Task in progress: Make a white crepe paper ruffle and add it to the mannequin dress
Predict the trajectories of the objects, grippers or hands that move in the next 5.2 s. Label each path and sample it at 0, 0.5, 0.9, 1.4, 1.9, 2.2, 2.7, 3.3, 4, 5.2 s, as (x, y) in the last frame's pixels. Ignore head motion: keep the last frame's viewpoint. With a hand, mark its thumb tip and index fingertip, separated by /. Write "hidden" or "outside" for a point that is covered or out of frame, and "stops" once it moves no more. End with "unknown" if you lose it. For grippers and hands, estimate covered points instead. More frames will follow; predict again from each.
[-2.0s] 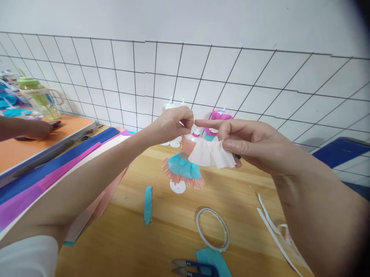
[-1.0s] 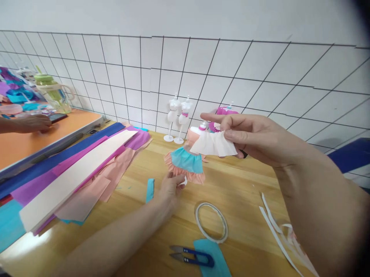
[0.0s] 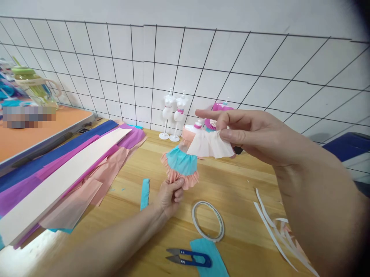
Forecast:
white crepe paper ruffle: (211, 144) (210, 145) (210, 144) (211, 145) (213, 145) (212, 144) (214, 150) (202, 206) (208, 206) (218, 221)
left hand: (186, 179)/(179, 182) (185, 180)/(180, 180) (183, 179)/(179, 181) (187, 183)/(183, 186) (187, 183)/(183, 182) (185, 181)/(182, 183) (187, 181)/(182, 182) (187, 182)/(183, 181) (170, 188)/(159, 188) (213, 122)/(203, 128)
right hand: (214, 134)/(225, 140) (215, 135)/(226, 141) (215, 134)/(225, 141) (215, 134)/(226, 140) (216, 134)/(218, 139) (214, 134)/(221, 140) (223, 139)/(229, 144) (204, 197)/(218, 200) (216, 199)/(224, 201) (227, 213)/(235, 217)

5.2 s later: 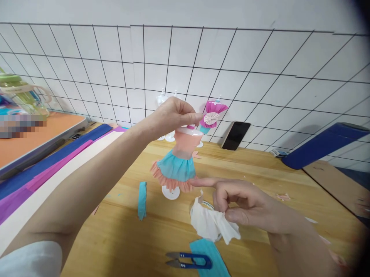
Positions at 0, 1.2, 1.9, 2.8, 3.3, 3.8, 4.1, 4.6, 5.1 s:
white crepe paper ruffle: (214, 223) hidden (220, 244) (227, 250) outside (204, 269) (194, 250) (189, 221) (187, 216)
mannequin in peach and turquoise dress: (180, 160) (187, 167) (189, 174) stops
left hand: (203, 121)/(195, 129) (212, 125)/(213, 137) (223, 133)/(220, 143) (207, 137)/(219, 125) (200, 243)/(208, 217) (174, 229)/(181, 219) (175, 235)/(172, 225) (171, 202)/(168, 202) (169, 204)/(166, 205)

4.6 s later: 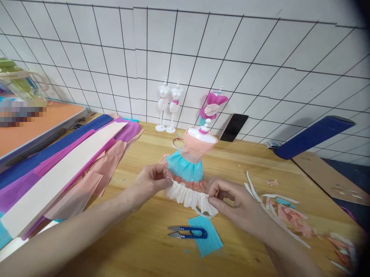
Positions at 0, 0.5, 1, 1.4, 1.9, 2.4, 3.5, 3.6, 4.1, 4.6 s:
white crepe paper ruffle: (191, 198) (189, 194) (191, 195) (191, 187) (191, 184) (191, 186) (190, 185) (190, 184) (190, 188) (192, 184)
left hand: (175, 182)/(172, 183) (173, 183)/(170, 184) (175, 185)/(171, 187) (176, 179)/(172, 182) (172, 176)/(171, 180) (170, 175)/(171, 179) (171, 174)/(170, 177) (171, 173)/(170, 177) (170, 179)/(169, 184) (175, 182)/(173, 189)
right hand: (209, 196)/(215, 203) (210, 189)/(213, 197) (213, 188)/(216, 195) (215, 181)/(216, 187) (212, 179)/(213, 184) (211, 179)/(214, 186) (208, 179)/(212, 186) (208, 178)/(211, 184) (209, 181)/(211, 185) (210, 178)/(207, 180)

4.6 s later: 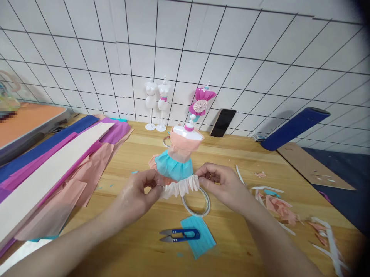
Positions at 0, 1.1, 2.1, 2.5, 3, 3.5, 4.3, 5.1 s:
white crepe paper ruffle: (181, 186) (197, 196) (179, 187) (179, 187) (188, 193) (190, 193) (177, 187) (179, 186)
left hand: (163, 186)/(160, 194) (174, 211)/(180, 221) (158, 180)/(156, 182) (158, 181)/(156, 183) (168, 201)/(166, 209) (170, 203)/(169, 211) (159, 185)/(157, 191) (159, 185)/(156, 189)
right hand: (199, 178)/(196, 180) (208, 181)/(204, 182) (201, 183)/(200, 188) (201, 183)/(199, 189) (200, 179)/(198, 182) (204, 176)/(199, 182) (201, 177)/(196, 181) (201, 177)/(197, 182)

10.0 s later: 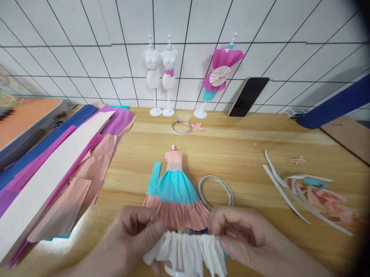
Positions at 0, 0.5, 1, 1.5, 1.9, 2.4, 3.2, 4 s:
white crepe paper ruffle: (186, 252) (184, 202) (184, 198) stops
right hand: (213, 239)/(220, 248) (199, 189)/(205, 193) (200, 188)/(205, 191) (201, 187)/(205, 190) (200, 187)/(204, 191) (201, 186)/(204, 190) (200, 188)/(203, 192) (201, 186)/(202, 191)

